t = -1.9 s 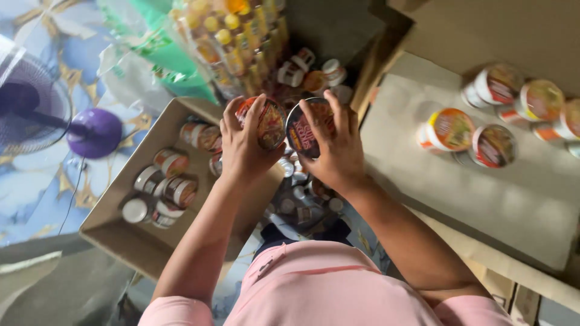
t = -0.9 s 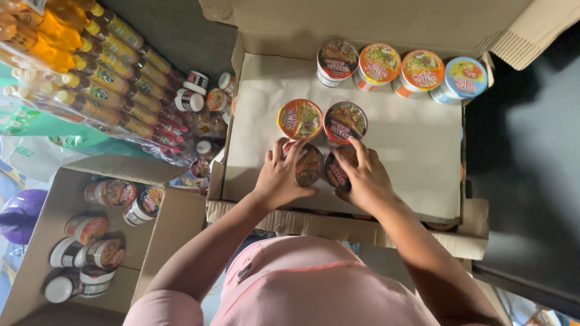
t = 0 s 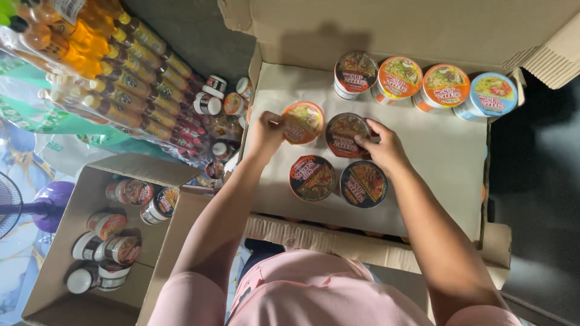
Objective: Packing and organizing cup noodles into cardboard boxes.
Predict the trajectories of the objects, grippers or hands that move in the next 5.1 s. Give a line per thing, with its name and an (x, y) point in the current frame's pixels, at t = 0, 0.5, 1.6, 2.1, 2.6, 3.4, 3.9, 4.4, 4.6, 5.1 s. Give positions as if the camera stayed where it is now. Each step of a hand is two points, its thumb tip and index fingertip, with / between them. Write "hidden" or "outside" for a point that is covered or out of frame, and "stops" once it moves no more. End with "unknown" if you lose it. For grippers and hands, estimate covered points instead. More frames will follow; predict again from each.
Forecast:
red and black noodle cup: (312, 178) (312, 178) (312, 178) (312, 178) (312, 178) (306, 168) (315, 169) (312, 167) (321, 163) (369, 147)
dark blue noodle cup: (363, 184) (363, 184) (363, 184) (363, 184) (363, 184) (363, 184) (354, 168) (360, 166) (368, 163) (419, 150)
orange-lidded noodle cup: (302, 122) (284, 108) (261, 94) (263, 71) (265, 58) (277, 61) stops
dark brown and red noodle cup: (348, 135) (326, 123) (304, 72) (306, 63) (307, 64) (315, 64) stops
left hand: (290, 124)/(282, 121) (279, 121)/(261, 100) (273, 118)/(257, 104) (272, 96)/(261, 81) (275, 83)/(266, 67) (304, 197)/(303, 149) (319, 197)/(303, 154) (299, 192)/(302, 166) (316, 190)/(311, 166) (377, 173)/(365, 135)
right hand: (355, 137)/(359, 124) (327, 154)/(330, 111) (307, 96)/(308, 72) (307, 95)/(295, 64) (307, 83)/(295, 68) (321, 162)/(319, 137) (346, 193)/(337, 152) (344, 192)/(360, 152) (354, 190)/(362, 156) (402, 174)/(415, 149)

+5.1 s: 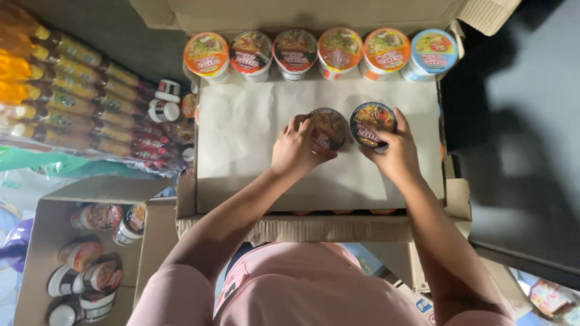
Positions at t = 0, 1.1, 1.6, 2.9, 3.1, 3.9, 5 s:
red and black noodle cup: (325, 130) (392, 92) (396, 91) hidden hidden hidden hidden
dark blue noodle cup: (373, 125) (445, 91) (445, 92) hidden hidden hidden hidden
dark blue noodle cup: (134, 220) (134, 220) (134, 220) (134, 220) (134, 220) (165, 240) (127, 223)
red and black noodle cup: hidden hidden hidden hidden hidden (154, 252) (122, 246)
left hand: (333, 157)/(315, 121) (393, 122)/(383, 90) (401, 118)/(387, 91) (161, 192)/(152, 185) (130, 221)/(120, 215) (168, 251)/(146, 250) (120, 256)/(105, 249)
right hand: (361, 153)/(368, 125) (425, 116)/(435, 98) (427, 119)/(434, 100) (152, 194)/(139, 192) (112, 228)/(99, 227) (178, 244)/(161, 235) (134, 241)/(112, 212)

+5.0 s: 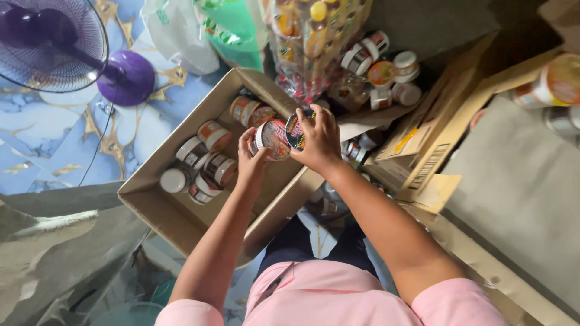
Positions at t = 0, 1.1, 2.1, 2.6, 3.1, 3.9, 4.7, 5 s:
dark blue noodle cup: (302, 128) (566, 227) (568, 215) outside outside stops
red and black noodle cup: (272, 139) (559, 221) outside outside outside outside outside outside
left hand: (269, 149)/(255, 130) (513, 195)/(511, 152) (503, 205)/(537, 169) (496, 186)/(535, 176) (509, 207)/(536, 185) (496, 190)/(521, 157) (520, 187)/(541, 156) (525, 189)/(544, 156)
right hand: (292, 147)/(299, 108) (529, 236)/outside (543, 245)/(563, 238) (559, 228)/(575, 215) (573, 219)/outside (520, 217)/(547, 207) (512, 204)/(550, 178) (517, 208)/(556, 180)

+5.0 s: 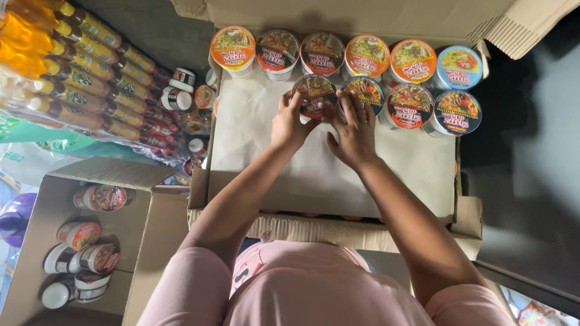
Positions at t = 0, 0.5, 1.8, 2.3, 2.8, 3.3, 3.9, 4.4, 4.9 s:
dark blue noodle cup: (362, 97) (362, 97) (396, 82) stops
red and black noodle cup: (314, 96) (316, 97) (352, 79) stops
red and black noodle cup: (101, 258) (101, 258) (101, 258) (101, 258) (145, 270) (176, 250) (196, 248) (191, 230) (180, 210)
red and black noodle cup: (111, 197) (111, 197) (111, 197) (111, 197) (111, 197) (111, 197) (128, 199) (143, 204) (135, 223)
left hand: (319, 121)/(306, 95) (320, 122)/(309, 98) (194, 155)/(185, 145) (161, 235)/(153, 232) (171, 279)/(138, 274) (179, 258)/(171, 259) (177, 219)/(160, 208) (180, 226)/(178, 214) (171, 256)/(165, 245)
right hand: (330, 136)/(323, 104) (352, 116)/(340, 98) (197, 154)/(177, 141) (156, 234)/(145, 231) (180, 262)/(170, 257) (193, 257)/(184, 236) (201, 241)/(207, 234) (206, 222)/(201, 218) (199, 205)/(199, 199)

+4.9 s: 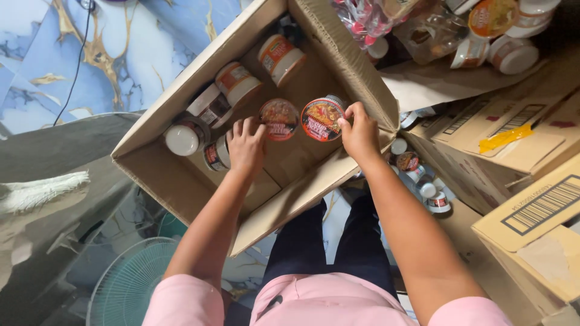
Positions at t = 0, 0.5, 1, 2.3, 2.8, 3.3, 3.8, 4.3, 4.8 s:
red and black noodle cup: (323, 119) (316, 121) (321, 135) outside outside outside outside outside outside
red and black noodle cup: (279, 119) (274, 128) (269, 159) outside outside outside outside outside outside
left hand: (263, 143)/(266, 128) (292, 143)/(275, 105) (288, 147)/(261, 104) outside outside outside outside outside outside
right hand: (338, 119)/(346, 113) (317, 121)/(333, 102) (328, 121)/(334, 96) outside outside outside outside outside outside

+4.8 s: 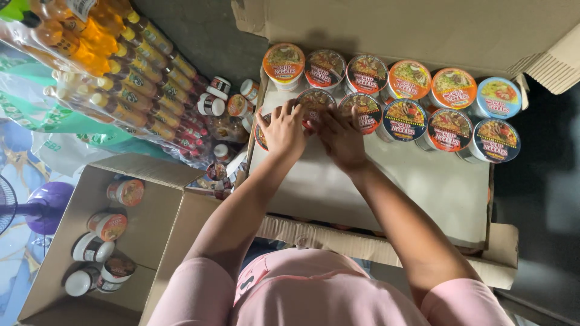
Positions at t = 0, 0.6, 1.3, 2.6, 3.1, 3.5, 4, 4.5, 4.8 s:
red and black noodle cup: (271, 132) (280, 133) (271, 131) (273, 104) (263, 101) (259, 125) (259, 125) hidden hidden
dark blue noodle cup: (115, 273) (115, 273) (115, 273) (115, 273) (115, 273) (115, 273) (115, 273) (158, 303) (177, 299)
left hand: (303, 131)/(301, 109) (305, 156)/(291, 102) (277, 159)/(262, 128) (282, 127)/(269, 103) (280, 130)/(265, 96) (249, 137)/(239, 119) (190, 212)/(180, 204) (192, 286)/(160, 293) (199, 295)/(173, 298)
right hand: (319, 133)/(310, 120) (325, 134)/(313, 117) (289, 145)/(284, 136) (300, 128)/(292, 105) (292, 133)/(286, 104) (258, 141)/(246, 118) (192, 210)/(182, 205) (199, 273)/(189, 267) (207, 292)/(197, 275)

